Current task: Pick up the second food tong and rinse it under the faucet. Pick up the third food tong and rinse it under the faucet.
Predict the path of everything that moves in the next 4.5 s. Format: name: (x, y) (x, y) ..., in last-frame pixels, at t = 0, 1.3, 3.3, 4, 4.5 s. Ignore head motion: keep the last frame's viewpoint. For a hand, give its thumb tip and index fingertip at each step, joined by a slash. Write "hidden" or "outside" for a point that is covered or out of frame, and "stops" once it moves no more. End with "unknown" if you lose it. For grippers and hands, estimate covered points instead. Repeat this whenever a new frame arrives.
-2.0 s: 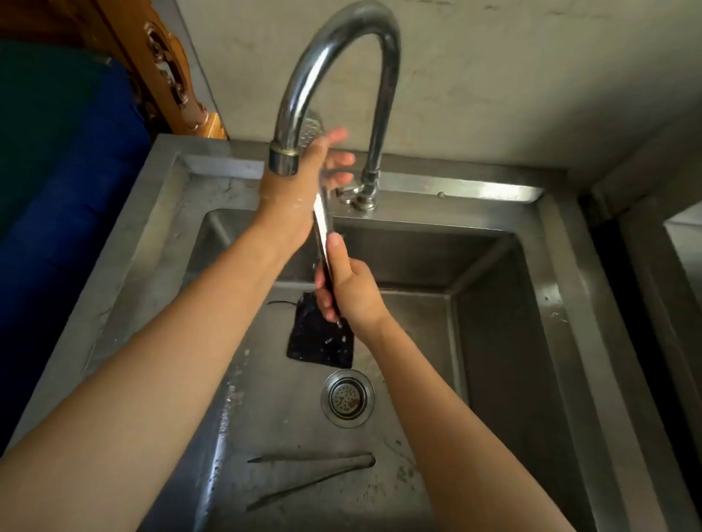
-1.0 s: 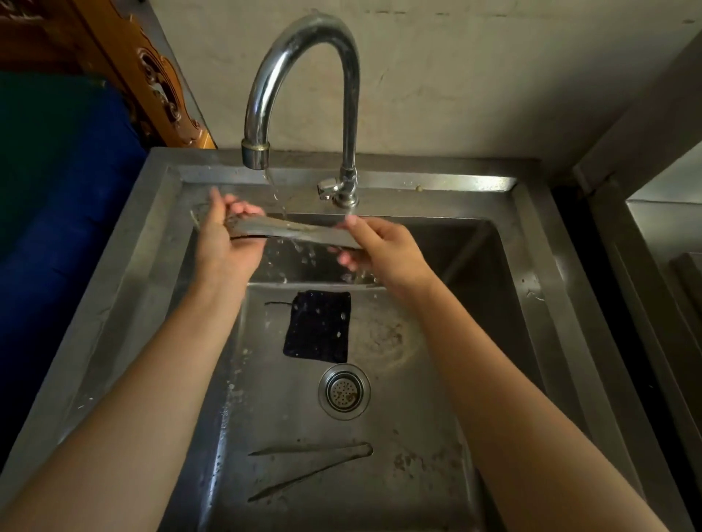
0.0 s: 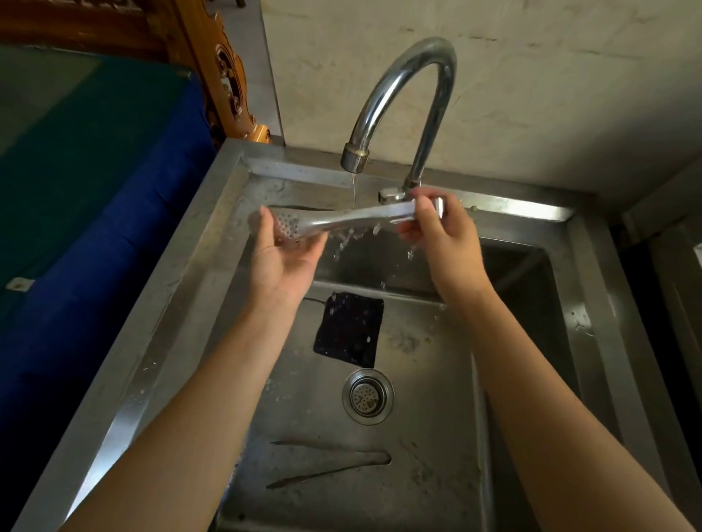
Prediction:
perforated steel food tong: (353, 217) (377, 264) hidden (354, 296) (364, 293)
perforated steel food tong: (331, 459) (331, 459) hidden (369, 268) (385, 250)
left hand: (272, 205)/(286, 206) (356, 187)/(383, 185) unknown
right hand: (419, 200)/(411, 196) (394, 328)/(382, 333) unknown

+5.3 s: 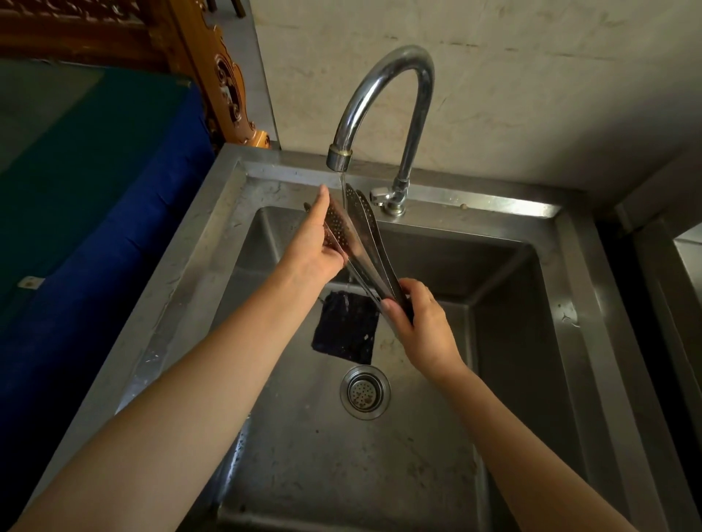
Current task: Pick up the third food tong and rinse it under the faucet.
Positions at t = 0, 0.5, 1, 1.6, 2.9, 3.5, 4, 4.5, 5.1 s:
perforated steel food tong: (358, 259) (337, 304) (336, 292) (346, 278) (371, 279) (374, 278) (379, 254) (369, 260) (364, 238)
perforated steel food tong: (378, 258) (356, 287) (359, 281) (360, 264) (351, 269) (361, 268) (370, 259) (366, 260) (362, 236)
left hand: (332, 188)/(338, 215) (312, 235)/(313, 231) (314, 221)/(329, 213) (305, 207)/(319, 207) (347, 213)/(355, 216) (352, 211)/(356, 217) (319, 184)/(372, 195) (376, 198)/(388, 192) (368, 170)/(367, 142)
right hand: (383, 299)/(393, 280) (367, 265)/(365, 253) (358, 216)/(349, 204) (324, 211)/(328, 190) (353, 186)/(341, 194) (371, 232)/(375, 229) (370, 294)/(379, 299) (362, 306)/(375, 296) (359, 258)/(359, 298)

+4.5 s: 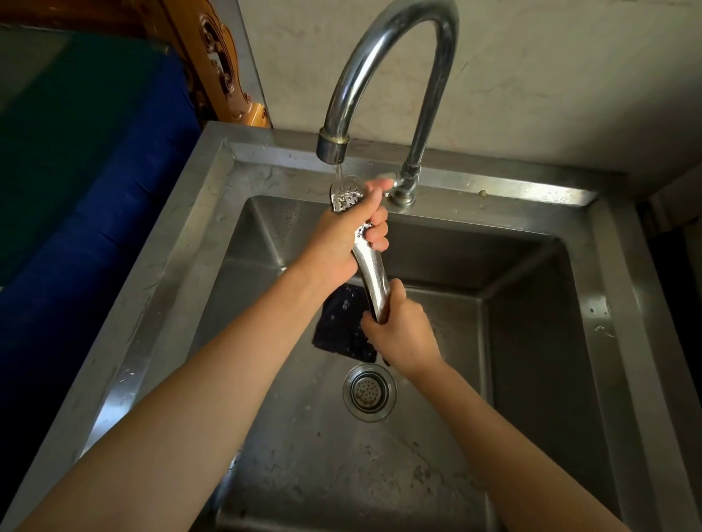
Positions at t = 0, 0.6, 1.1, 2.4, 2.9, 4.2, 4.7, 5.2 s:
perforated steel food tong: (373, 263) (367, 240) (353, 253) (352, 268) (357, 256) (294, 231) (269, 238) (254, 240)
perforated steel food tong: (369, 265) (363, 242) (351, 255) (348, 268) (353, 256) (296, 231) (276, 235) (256, 237)
left hand: (380, 190)/(395, 183) (371, 156)/(370, 121) (346, 135)/(363, 152) (307, 173)/(371, 179) (375, 194)/(392, 181) (227, 206)/(237, 200) (191, 227)/(232, 211) (185, 210)/(195, 213)
right hand: (365, 313)/(380, 302) (360, 265)/(361, 310) (361, 253)/(333, 291) (330, 310)/(340, 328) (340, 299)/(333, 322) (392, 208)/(362, 206) (355, 188)/(354, 204) (308, 199)/(318, 215)

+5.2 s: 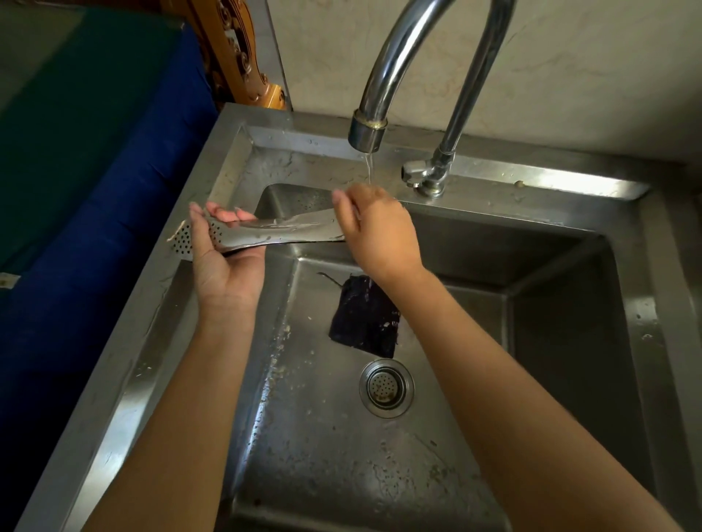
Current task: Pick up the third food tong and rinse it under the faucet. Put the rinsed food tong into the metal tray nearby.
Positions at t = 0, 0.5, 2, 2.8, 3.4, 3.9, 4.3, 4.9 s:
perforated steel food tong: (274, 233) (305, 202) (389, 235) (387, 263) (407, 287) (514, 327) (689, 419) (474, 377)
perforated steel food tong: (276, 230) (308, 193) (405, 224) (382, 265) (417, 303) (586, 372) outside hidden
left hand: (201, 200)/(213, 204) (273, 150)/(270, 154) (401, 156)/(413, 156) (397, 159)/(400, 199) (489, 223)/(464, 258) (561, 268)/(537, 281) outside (564, 442)/(464, 334)
right hand: (332, 190)/(341, 206) (362, 221)/(372, 205) (380, 289)/(395, 286) (412, 175)/(408, 202) (394, 355)/(385, 324) (520, 378)/(524, 374) outside unknown

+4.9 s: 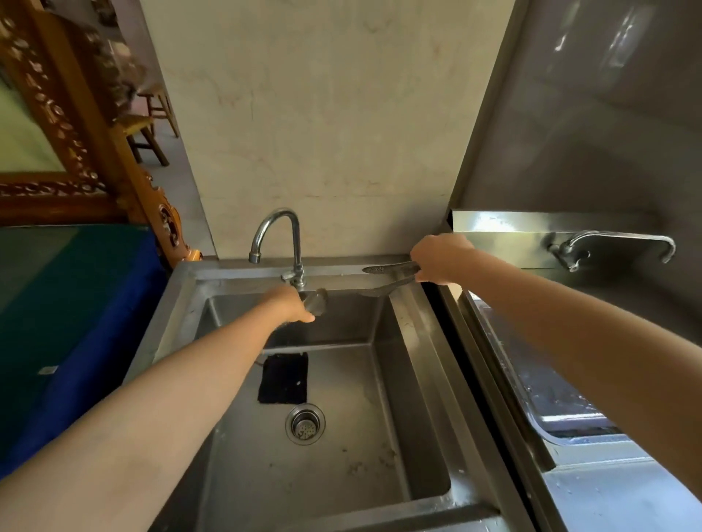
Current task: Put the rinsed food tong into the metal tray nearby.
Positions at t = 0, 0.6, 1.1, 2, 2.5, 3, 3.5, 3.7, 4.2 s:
perforated steel food tong: (294, 314) (286, 280) (361, 315) (524, 339) (541, 334) (580, 282) (551, 354) (533, 365) (517, 359)
perforated steel food tong: (408, 274) (411, 265) (507, 306) (589, 349) (603, 366) stops
left hand: (315, 318)/(292, 307) (300, 290)/(303, 279) (398, 313)/(374, 298) (534, 310)/(527, 317) (535, 306)/(542, 311) (580, 257)/(589, 269) (505, 369)/(485, 333) stops
right hand: (416, 272)/(426, 268) (453, 247)/(449, 255) (521, 309)/(520, 301) (584, 367)/(591, 368) (589, 352)/(602, 345) (596, 307)/(594, 301) (555, 375)/(565, 371) (543, 384)/(555, 380) (530, 388)/(544, 376)

